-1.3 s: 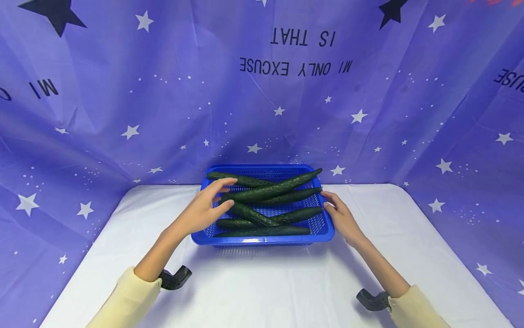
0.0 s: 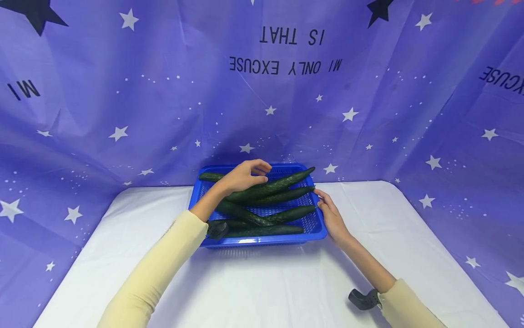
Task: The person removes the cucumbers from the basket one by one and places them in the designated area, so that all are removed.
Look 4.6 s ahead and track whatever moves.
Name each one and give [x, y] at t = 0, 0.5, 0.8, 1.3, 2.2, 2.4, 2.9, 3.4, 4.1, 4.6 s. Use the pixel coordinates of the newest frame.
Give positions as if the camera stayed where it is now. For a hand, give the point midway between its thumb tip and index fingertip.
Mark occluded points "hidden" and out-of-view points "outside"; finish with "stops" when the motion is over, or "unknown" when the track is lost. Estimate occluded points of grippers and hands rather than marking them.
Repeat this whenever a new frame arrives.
dark green cucumber: [266, 189] [266, 189] [266, 189] [269, 188] [271, 189] [272, 189] [271, 183] [255, 152] [209, 165] [180, 190]
left hand: [269, 175] [274, 178] [274, 181] [272, 186] [272, 190] [273, 189] [273, 181] [255, 149] [206, 162] [177, 181]

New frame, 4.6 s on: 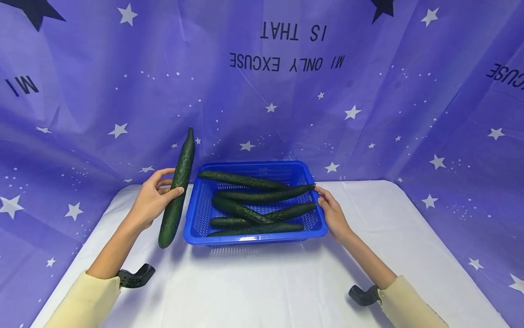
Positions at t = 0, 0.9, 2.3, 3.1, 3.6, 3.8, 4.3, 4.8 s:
dark green cucumber: [179, 188] [173, 217] [177, 228] [168, 233] [168, 234] stops
left hand: [176, 178] [174, 206] [180, 218] [178, 218] [178, 218] [174, 213] [179, 183] [219, 172]

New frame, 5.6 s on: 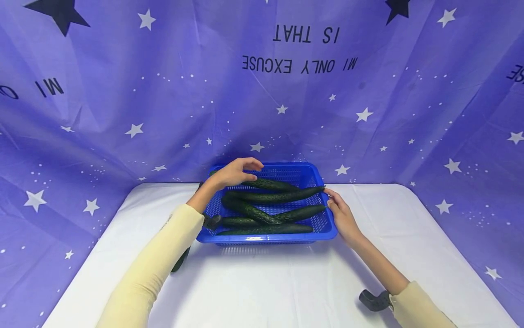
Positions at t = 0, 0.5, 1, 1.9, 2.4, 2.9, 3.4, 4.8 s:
dark green cucumber: [256, 183] [256, 183] [255, 183] [255, 181] [253, 174] [237, 169] [205, 178] [171, 220]
left hand: [259, 174] [260, 180] [259, 182] [259, 182] [257, 174] [236, 170] [203, 177] [172, 211]

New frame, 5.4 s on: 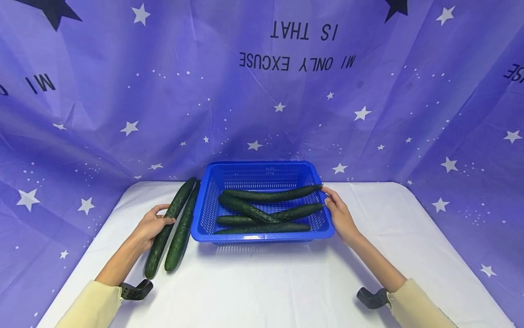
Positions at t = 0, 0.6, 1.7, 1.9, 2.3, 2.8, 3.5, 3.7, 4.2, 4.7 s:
dark green cucumber: [248, 210] [248, 210] [248, 210] [248, 210] [248, 210] [248, 210] [248, 209] [249, 209] [250, 208] [253, 194]
left hand: [169, 214] [172, 216] [170, 196] [186, 187] [229, 182] [253, 194] [254, 213] [253, 213] [252, 211] [250, 193]

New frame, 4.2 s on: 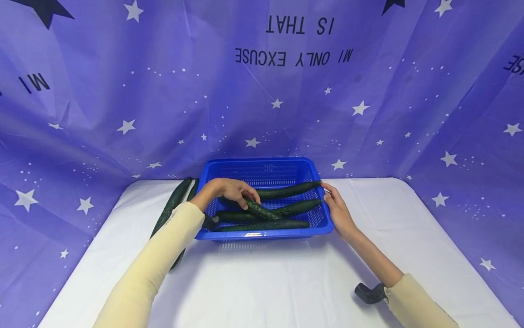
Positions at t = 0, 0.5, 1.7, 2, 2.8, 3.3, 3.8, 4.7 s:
dark green cucumber: [249, 205] [251, 191] [186, 180] [171, 190] [147, 214] [150, 221] stops
left hand: [251, 208] [249, 190] [189, 179] [173, 186] [151, 206] [152, 211] [153, 212] [151, 202]

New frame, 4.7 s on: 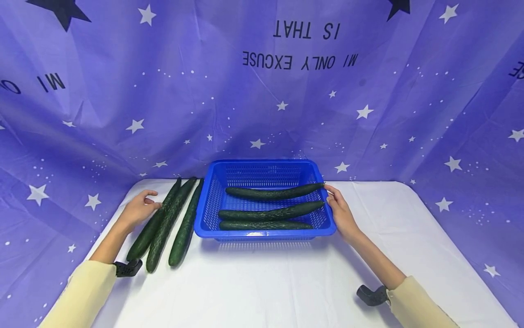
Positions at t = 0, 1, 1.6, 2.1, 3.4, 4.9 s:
dark green cucumber: [275, 194] [275, 194] [275, 194] [275, 194] [276, 194] [272, 159]
left hand: [157, 200] [229, 170] [266, 174] [278, 184] [278, 196] [274, 159]

